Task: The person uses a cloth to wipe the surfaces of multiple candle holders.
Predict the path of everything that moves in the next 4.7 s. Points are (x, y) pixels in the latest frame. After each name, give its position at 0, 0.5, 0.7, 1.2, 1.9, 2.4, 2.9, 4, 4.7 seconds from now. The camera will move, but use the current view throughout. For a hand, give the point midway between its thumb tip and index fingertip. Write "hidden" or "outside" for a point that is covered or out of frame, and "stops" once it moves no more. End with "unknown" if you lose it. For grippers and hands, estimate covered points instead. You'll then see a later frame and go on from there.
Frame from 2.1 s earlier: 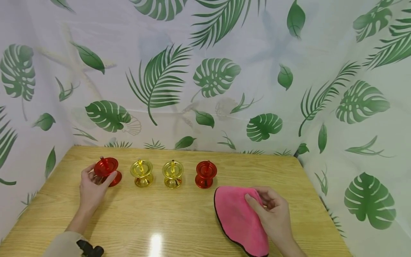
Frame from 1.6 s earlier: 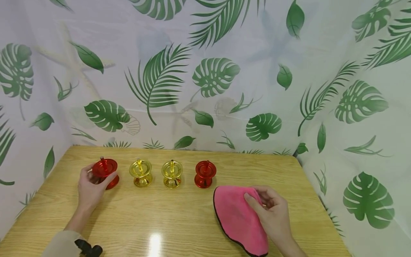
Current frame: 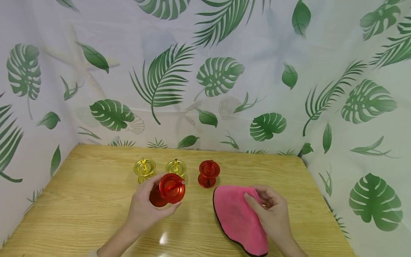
red candle holder: (168, 191) (193, 200) (200, 203) (203, 210) (202, 213) (202, 211) stops
pink cloth with black trim: (240, 218) (233, 219) (232, 220) (231, 226) (223, 206) (223, 217) (222, 220) (217, 210) (223, 227)
left hand: (182, 184) (205, 194) (210, 197) (214, 203) (216, 209) (212, 205) (213, 206) (214, 207) (210, 204)
right hand: (249, 187) (239, 187) (233, 188) (219, 194) (215, 215) (224, 215) (218, 215) (212, 215) (221, 217)

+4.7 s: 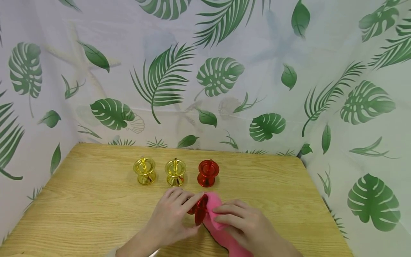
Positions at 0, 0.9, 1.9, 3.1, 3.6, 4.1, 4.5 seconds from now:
right hand: (220, 216) (217, 203) (217, 205) (214, 210) (227, 201) (214, 207) (211, 206)

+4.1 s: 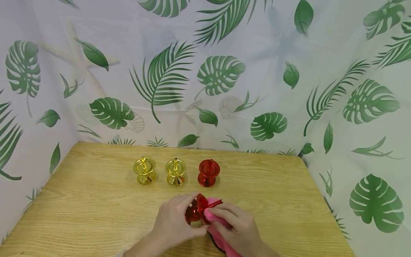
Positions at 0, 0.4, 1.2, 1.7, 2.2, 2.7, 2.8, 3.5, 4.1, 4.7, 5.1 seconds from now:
pink cloth with black trim: (220, 227) (218, 233) (224, 231) (222, 231) (223, 230) (224, 227) (223, 227) (222, 231) (225, 230) (223, 235) (224, 231)
left hand: (211, 203) (211, 204) (211, 201) (211, 192) stops
right hand: (215, 208) (212, 206) (226, 204) (225, 205) (225, 201) (228, 200) (227, 201) (218, 200) (228, 199) (219, 203) (227, 201)

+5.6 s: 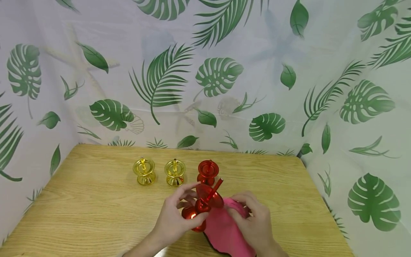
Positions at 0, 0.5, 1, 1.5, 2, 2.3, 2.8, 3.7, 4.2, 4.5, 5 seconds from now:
red candle holder: (203, 205) (206, 211) (209, 219) (211, 227) (207, 222) (200, 218) (205, 224) (202, 221) (205, 224) (204, 223) (199, 206)
pink cloth with black trim: (226, 229) (230, 226) (231, 228) (233, 223) (214, 202) (224, 206) (216, 205) (219, 205) (215, 204) (224, 222) (228, 217)
left hand: (211, 192) (214, 201) (215, 213) (216, 220) (212, 215) (210, 213) (212, 217) (211, 215) (211, 216) (210, 217) (205, 203)
right hand: (231, 196) (234, 189) (227, 190) (225, 197) (221, 209) (219, 221) (219, 208) (218, 219) (218, 212) (224, 201) (238, 186)

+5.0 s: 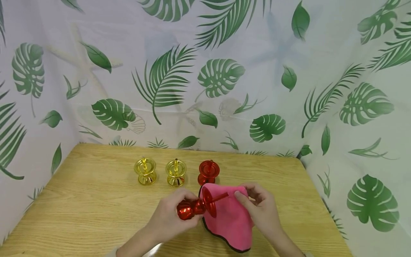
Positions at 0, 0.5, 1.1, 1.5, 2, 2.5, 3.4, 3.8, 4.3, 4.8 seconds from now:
red candle holder: (200, 206) (201, 192) (207, 201) (208, 202) (207, 202) (205, 201) (208, 202) (208, 202) (213, 202) (212, 206)
pink cloth with black trim: (229, 216) (215, 223) (222, 226) (227, 224) (226, 221) (225, 220) (226, 224) (227, 227) (229, 229) (230, 229)
left hand: (206, 203) (208, 190) (211, 189) (214, 190) (212, 190) (211, 190) (213, 192) (213, 191) (213, 190) (217, 192)
right hand: (239, 186) (232, 192) (233, 191) (234, 190) (226, 195) (222, 199) (227, 198) (227, 195) (233, 191) (232, 194)

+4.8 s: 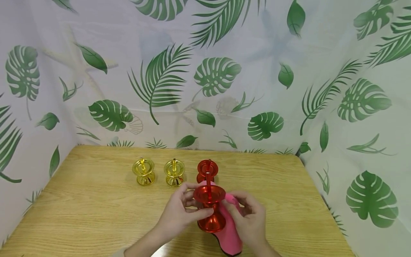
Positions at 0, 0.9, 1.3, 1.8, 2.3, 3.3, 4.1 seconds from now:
red candle holder: (211, 205) (207, 203) (207, 207) (195, 202) (157, 191) (114, 174) (115, 172)
pink cloth with black trim: (229, 228) (226, 220) (228, 230) (228, 224) (234, 220) (243, 208) (248, 209)
left hand: (215, 191) (211, 191) (212, 194) (199, 192) (165, 183) (124, 169) (124, 167)
right hand: (230, 193) (223, 202) (226, 196) (236, 193) (247, 184) (256, 175) (261, 179)

